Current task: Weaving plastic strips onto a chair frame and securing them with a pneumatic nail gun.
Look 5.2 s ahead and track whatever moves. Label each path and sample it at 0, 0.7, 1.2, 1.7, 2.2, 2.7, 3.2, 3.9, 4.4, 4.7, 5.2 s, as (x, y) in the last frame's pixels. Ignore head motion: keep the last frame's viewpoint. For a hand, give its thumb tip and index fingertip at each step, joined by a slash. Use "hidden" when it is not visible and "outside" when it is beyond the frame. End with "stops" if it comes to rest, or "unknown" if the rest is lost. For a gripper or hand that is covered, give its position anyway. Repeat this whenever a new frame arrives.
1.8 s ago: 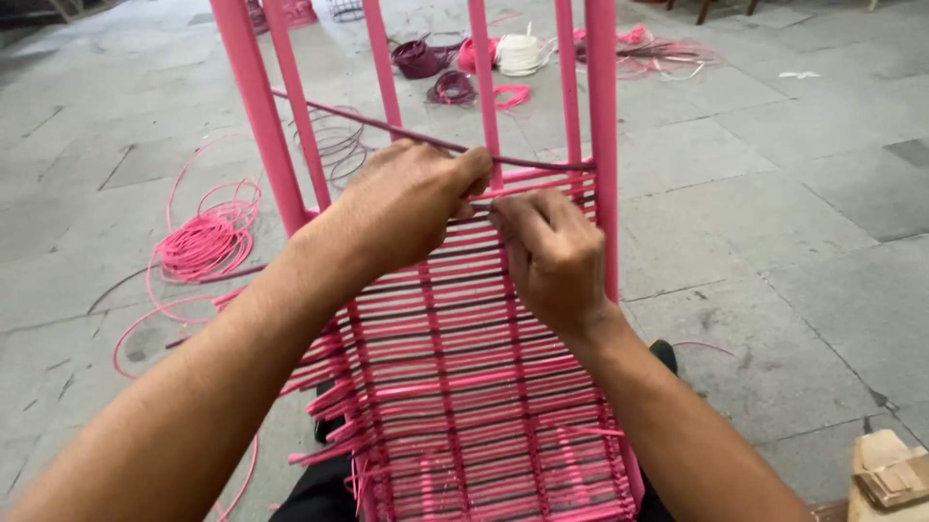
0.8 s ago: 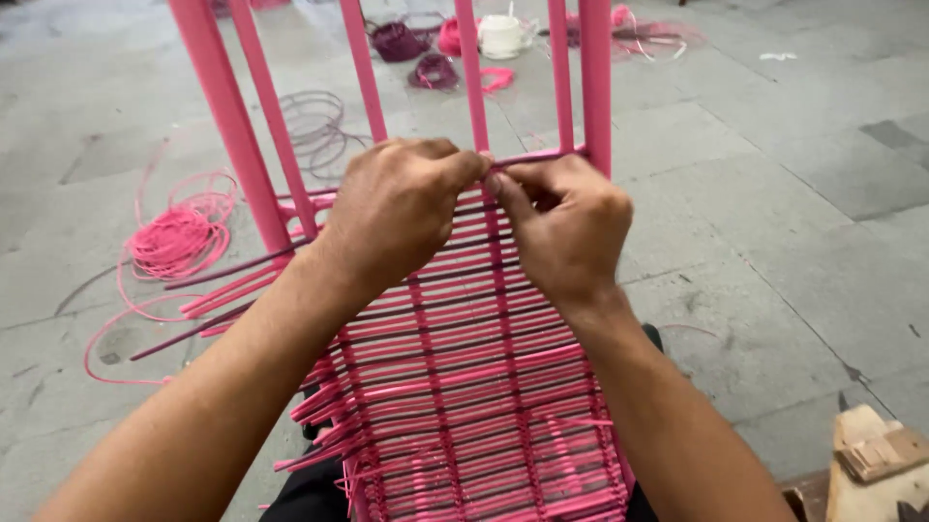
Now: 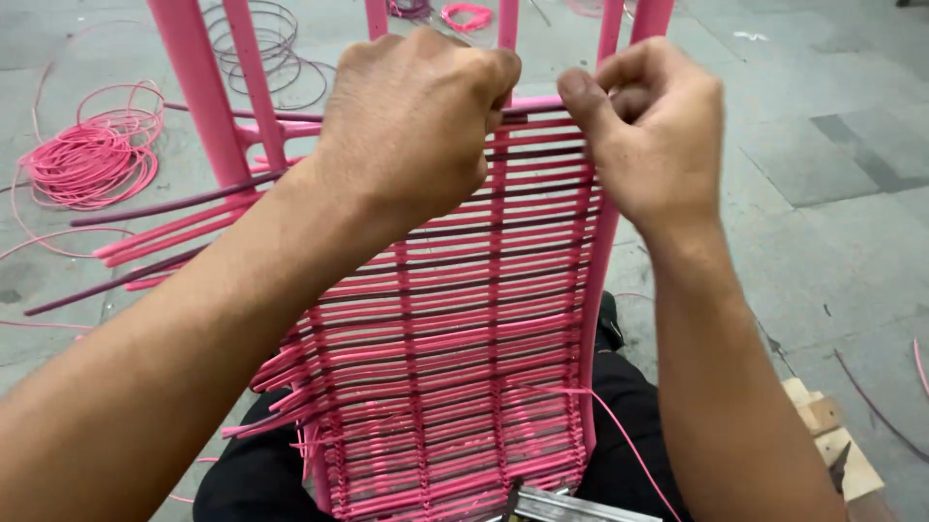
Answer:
yellow pneumatic nail gun: (573, 507) hidden hidden (527, 382) (537, 257) (522, 247) (508, 248) hidden hidden hidden hidden
short purple plastic strip: (514, 119) (507, 125) (500, 122) (495, 125) hidden hidden hidden (516, 141) (537, 160) (533, 134) (531, 147)
long purple plastic strip: (525, 115) (515, 118) (503, 113) (310, 120) (320, 119) (325, 116) (320, 118) (508, 125) (526, 147) (251, 134) (249, 135)
left hand: (467, 107)/(481, 102) (450, 119)/(472, 115) (451, 117)/(472, 104) (446, 120)/(469, 113) (465, 114)/(478, 100) (462, 109)/(477, 98) (467, 116)/(473, 99) (481, 130)/(499, 95) (510, 163)/(517, 114) (512, 149)/(519, 104) (511, 133)/(537, 80)

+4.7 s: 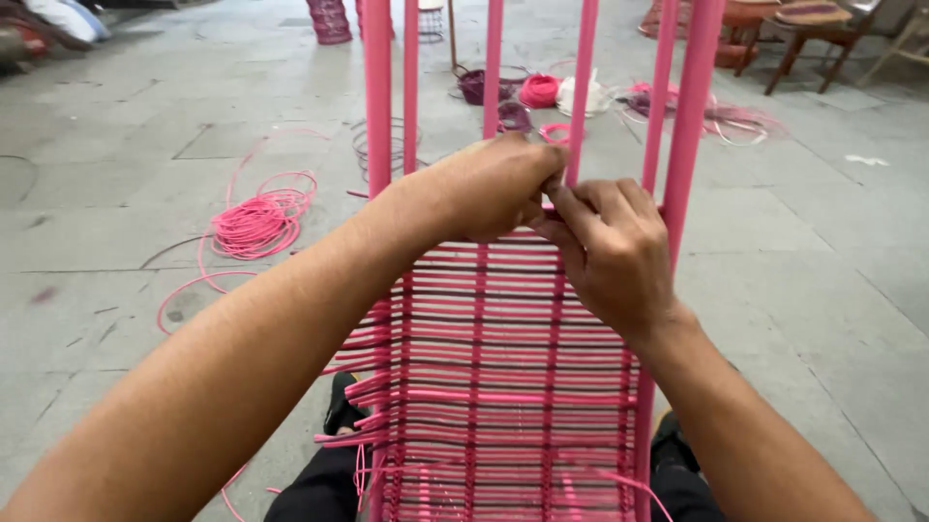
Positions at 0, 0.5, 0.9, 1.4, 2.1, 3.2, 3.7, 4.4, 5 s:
short purple plastic strip: (549, 212) (549, 222) (548, 223) (583, 148) (372, 291) (421, 267) (385, 271) (337, 226) (307, 330)
long purple plastic strip: (360, 194) (359, 194) (417, 204) (496, 217) (471, 204) (464, 213) (470, 244) (460, 214) (471, 210)
left hand: (536, 223)/(544, 192) (536, 211)/(558, 176) (538, 210)/(554, 178) (452, 202)/(451, 178) (423, 275)/(460, 262) (403, 216)/(444, 226) (415, 240)/(447, 246) (379, 209)/(394, 214) (332, 319)/(361, 289)
right hand: (543, 221)/(552, 193) (546, 239)/(558, 215) (553, 225)/(560, 230) (604, 189)/(609, 188) (464, 240)/(485, 191) (462, 223)/(500, 236) (450, 251)/(496, 257) (450, 227)/(475, 229) (442, 227)/(475, 219)

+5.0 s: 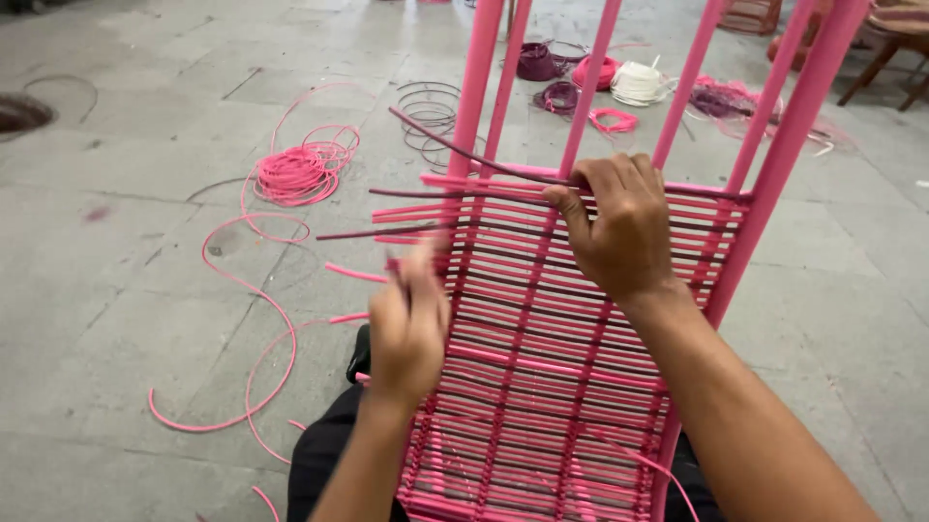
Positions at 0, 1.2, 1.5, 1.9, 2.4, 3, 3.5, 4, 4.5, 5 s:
yellow pneumatic nail gun: hidden hidden hidden hidden hidden hidden (583, 448) (532, 443) (566, 257) (566, 249)
short purple plastic strip: (398, 276) (618, 259) (553, 268) (554, 212) (561, 193) (560, 189) (558, 192) (545, 189) hidden hidden
left hand: (426, 267)/(450, 243) (556, 264)/(564, 210) (536, 207)/(546, 165) (551, 191)/(559, 165) (547, 183)/(559, 175) (521, 180)/(540, 177) (505, 191)/(536, 178) (496, 187)/(512, 182) (519, 180)/(518, 182) (523, 183)/(510, 188)
right hand: (542, 190)/(574, 187) (665, 278)/(644, 275) (604, 255)/(584, 260) (572, 196)/(550, 202) (579, 194)/(561, 197) (540, 478)/(533, 491) unknown

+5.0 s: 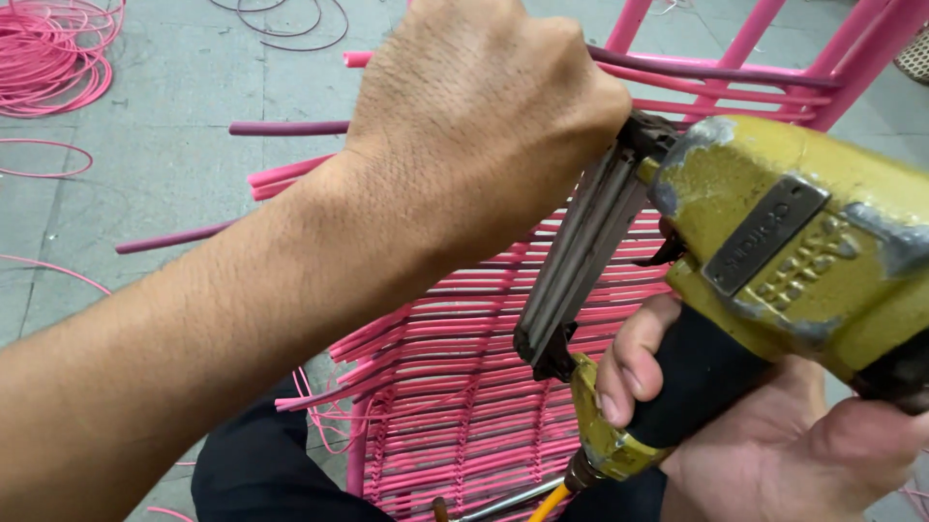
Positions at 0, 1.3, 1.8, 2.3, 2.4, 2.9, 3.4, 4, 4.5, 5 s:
yellow pneumatic nail gun: (733, 276) (789, 301) (581, 509) outside outside outside outside outside outside (624, 409)
short purple plastic strip: hidden hidden (571, 146) (581, 258) (692, 309) (646, 188) (653, 125) (692, 127) (675, 124) (660, 114)
left hand: (554, 119)/(529, 128) (536, 108)/(537, 102) (499, 120)/(507, 115) (481, 275)/(533, 238) (684, 319)/(715, 306) (690, 141)/(721, 95) (681, 105)/(686, 93) (662, 101)/(666, 105) (646, 95)/(664, 80) (614, 88)/(643, 82)
right hand: outside/(687, 247) (887, 415)/(639, 304) outside/(566, 495) unknown

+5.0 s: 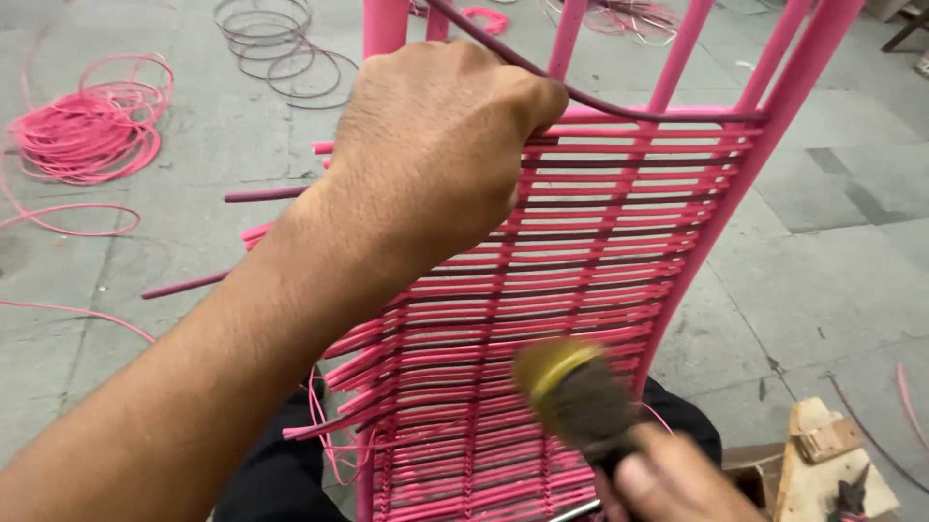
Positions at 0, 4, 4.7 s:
yellow pneumatic nail gun: (581, 403) hidden (669, 277)
left hand: (501, 124)/(525, 117) (502, 144)/(539, 138) (511, 144)/(550, 136)

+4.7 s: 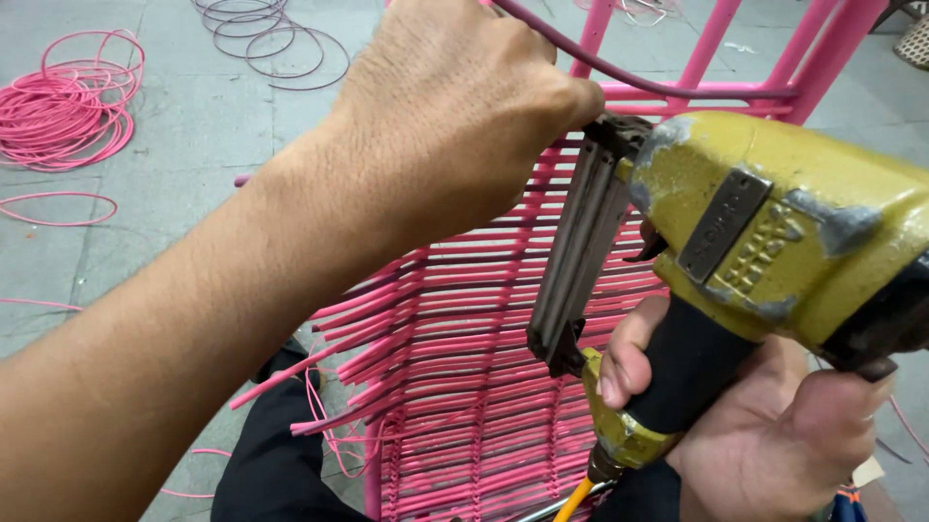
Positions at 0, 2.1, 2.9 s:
short purple plastic strip: hidden (610, 135) (639, 127)
left hand: (522, 113)/(566, 103) (580, 136)/(579, 98) (593, 94)/(587, 82)
right hand: (889, 385)/(692, 222) (644, 484)/(637, 453) (689, 132)/(707, 123)

